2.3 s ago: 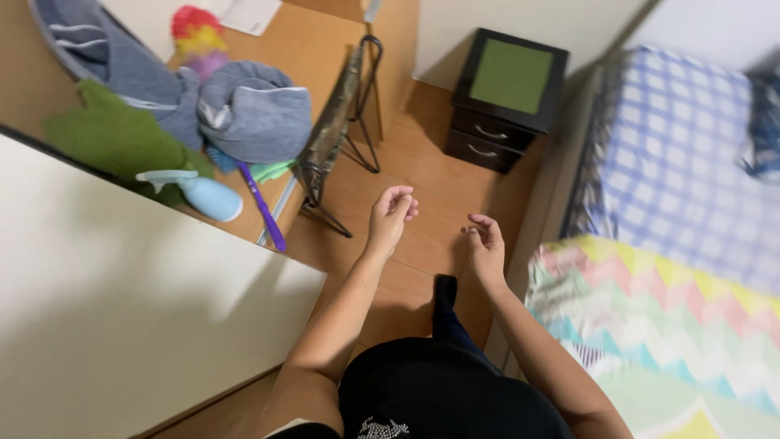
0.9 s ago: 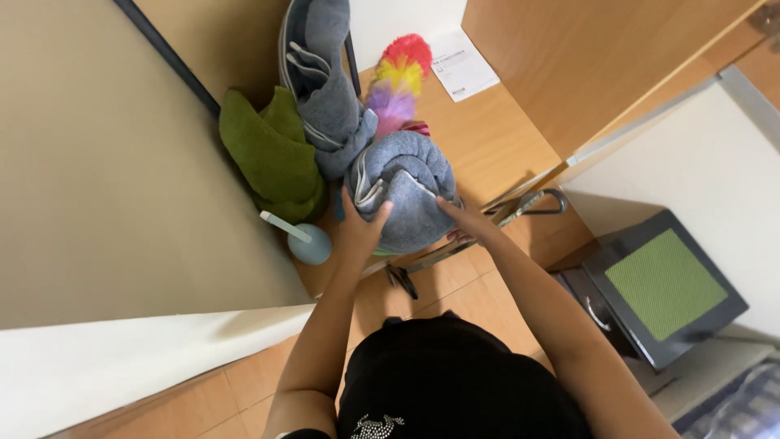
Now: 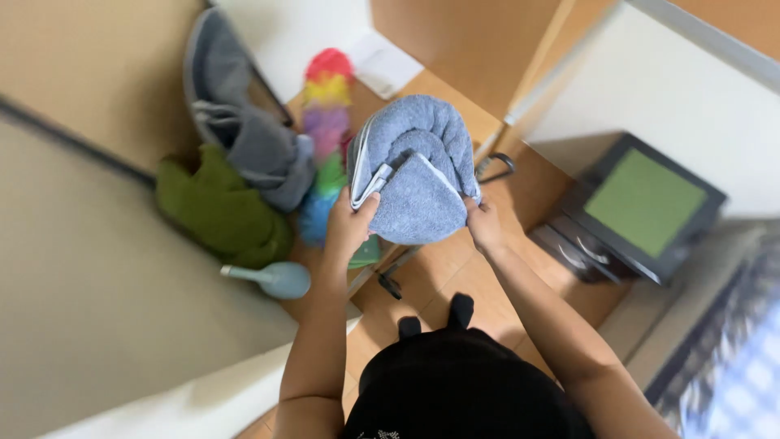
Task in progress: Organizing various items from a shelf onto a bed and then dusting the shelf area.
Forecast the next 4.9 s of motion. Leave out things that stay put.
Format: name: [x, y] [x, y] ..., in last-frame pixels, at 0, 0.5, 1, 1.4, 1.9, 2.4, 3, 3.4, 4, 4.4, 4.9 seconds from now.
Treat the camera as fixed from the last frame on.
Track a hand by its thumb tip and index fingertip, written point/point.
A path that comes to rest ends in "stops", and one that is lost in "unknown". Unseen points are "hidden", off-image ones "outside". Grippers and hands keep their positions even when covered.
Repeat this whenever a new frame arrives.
rolled blue-gray towel: [413, 168] [603, 231] [708, 289] [718, 278] [710, 235] [723, 208] [696, 180] stops
left hand: [378, 197]/[370, 195] [586, 226]/[571, 220] [732, 279]/[711, 269] [756, 255]/[735, 249] [772, 176]/[757, 176] outside [735, 159]/[732, 157] [699, 154]/[698, 144] [508, 196]/[505, 182] [352, 211]/[342, 199] [321, 213]/[308, 201]
right hand: [466, 197]/[461, 199] [634, 282]/[637, 269] [742, 345]/[738, 335] [760, 327]/[753, 320] [724, 255]/[718, 256] [731, 194]/[710, 196] [719, 173]/[708, 174] [688, 179]/[690, 169] [514, 199]/[504, 187] [379, 212]/[372, 202] [281, 166]/[297, 136]

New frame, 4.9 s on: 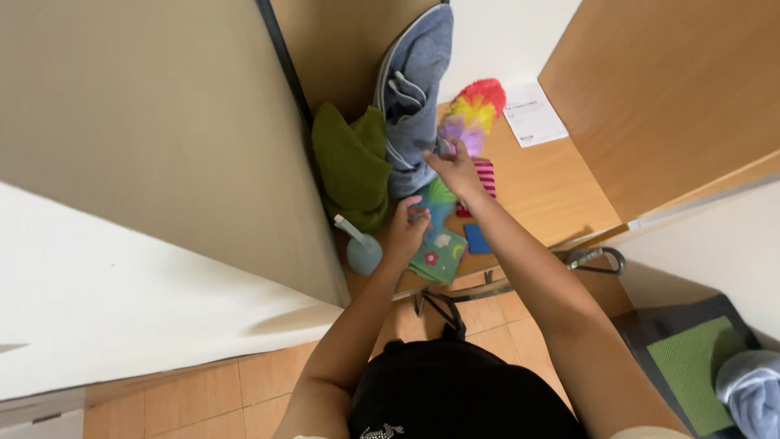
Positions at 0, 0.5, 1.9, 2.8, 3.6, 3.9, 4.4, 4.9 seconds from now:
loosely folded blue-gray towel: [412, 104] [426, 88] [768, 406] outside outside outside outside outside
left hand: [428, 213]/[420, 197] [432, 193]/[418, 182] [672, 380]/[671, 379] [768, 387]/[773, 411] outside outside outside outside
right hand: [425, 156]/[446, 138] [441, 114]/[454, 99] outside outside outside outside outside outside

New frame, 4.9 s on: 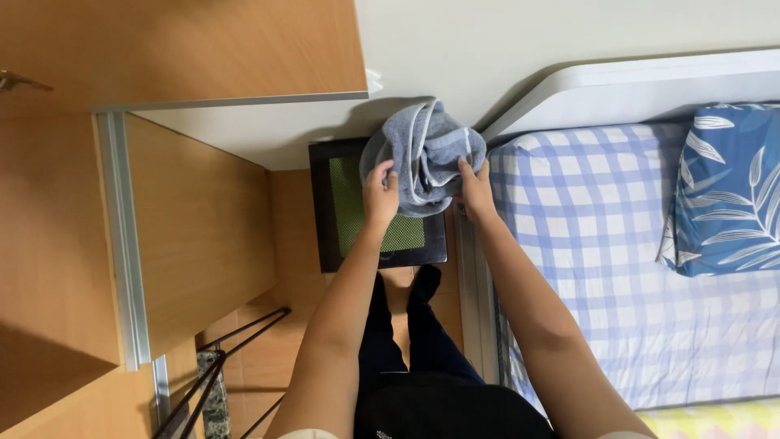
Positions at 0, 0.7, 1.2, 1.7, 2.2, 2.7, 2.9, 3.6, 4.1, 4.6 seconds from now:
left hand: [395, 176]/[391, 165] [373, 249]/[376, 238] [345, 347]/[338, 336] outside outside outside outside outside outside outside
right hand: [462, 160]/[468, 153] [418, 251]/[427, 230] [371, 343]/[358, 318] outside outside outside outside outside outside outside

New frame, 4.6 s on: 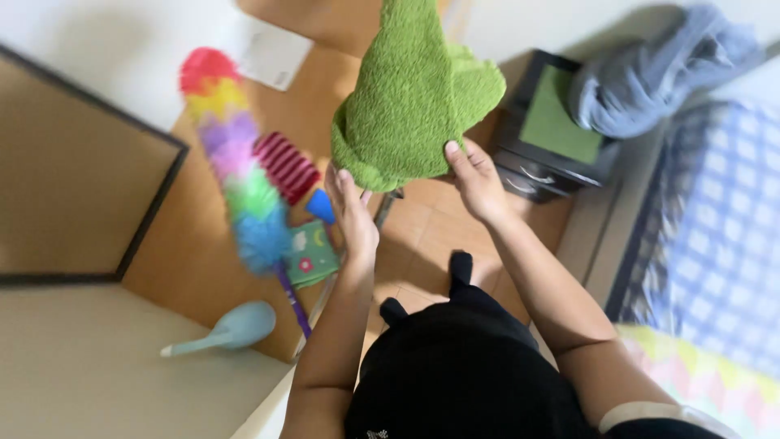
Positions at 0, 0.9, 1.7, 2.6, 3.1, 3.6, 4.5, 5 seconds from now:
green towel: [408, 104] [645, 150] [617, 125] [612, 121] stops
left hand: [339, 180]/[331, 165] [675, 115]/[650, 113] [636, 85]/[629, 80] [634, 94]/[633, 93] [624, 160]/[618, 158] [482, 178]/[477, 169] [305, 285]/[283, 279] [284, 280]/[285, 283]
right hand: [452, 148]/[434, 149] [683, 175]/[670, 181] [622, 138]/[624, 143] [630, 140]/[632, 137] [639, 163]/[638, 148] [504, 169]/[497, 155] [324, 220]/[318, 208] [323, 203]/[320, 185]

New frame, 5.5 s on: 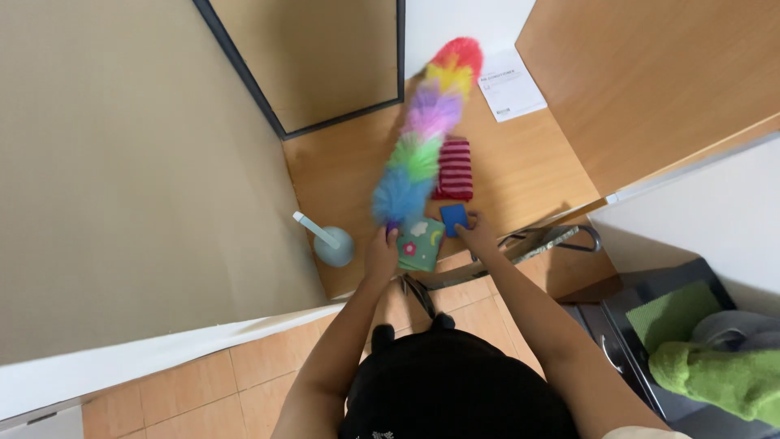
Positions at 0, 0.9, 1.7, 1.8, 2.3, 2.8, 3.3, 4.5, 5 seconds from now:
small blue square pad: [455, 219] [477, 219] [522, 189] [533, 187] [581, 203] [688, 341] outside outside outside
mint green patterned cloth: [419, 244] [431, 217] [501, 206] [508, 208] [546, 222] [612, 333] outside outside outside
red and pink striped cloth: [453, 169] [453, 169] [453, 169] [453, 169] [456, 163] [565, 296] outside hidden outside
left hand: [395, 229]/[394, 228] [428, 237]/[425, 210] [502, 227]/[498, 199] [490, 205]/[484, 192] [464, 183]/[459, 177] [587, 282]/[603, 291] outside outside outside
right hand: [455, 226]/[470, 211] [468, 225]/[475, 224] [509, 199]/[513, 197] [522, 197]/[520, 194] [572, 217]/[565, 211] [659, 355]/[667, 333] outside outside outside

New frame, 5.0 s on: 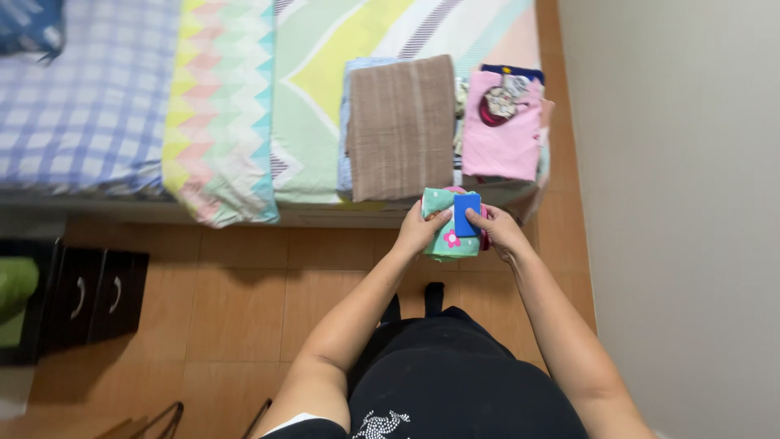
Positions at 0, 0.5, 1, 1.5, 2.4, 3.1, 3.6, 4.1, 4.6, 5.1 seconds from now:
small blue square pad: [467, 215] [389, 212] [273, 253] [156, 287] outside [8, 327] [2, 334] stops
mint green patterned cloth: [448, 224] [380, 227] [278, 267] [171, 300] [24, 341] [21, 338] stops
red and pink striped cloth: [484, 234] [410, 228] [288, 246] [163, 264] [8, 308] [28, 304] stops
left hand: [450, 212]/[445, 200] [373, 223]/[358, 221] [250, 278]/[242, 278] [124, 333]/[104, 333] outside outside outside outside outside outside
right hand: [468, 210]/[464, 211] [383, 215]/[378, 210] [256, 267]/[256, 246] [123, 311]/[128, 286] outside outside outside outside outside outside

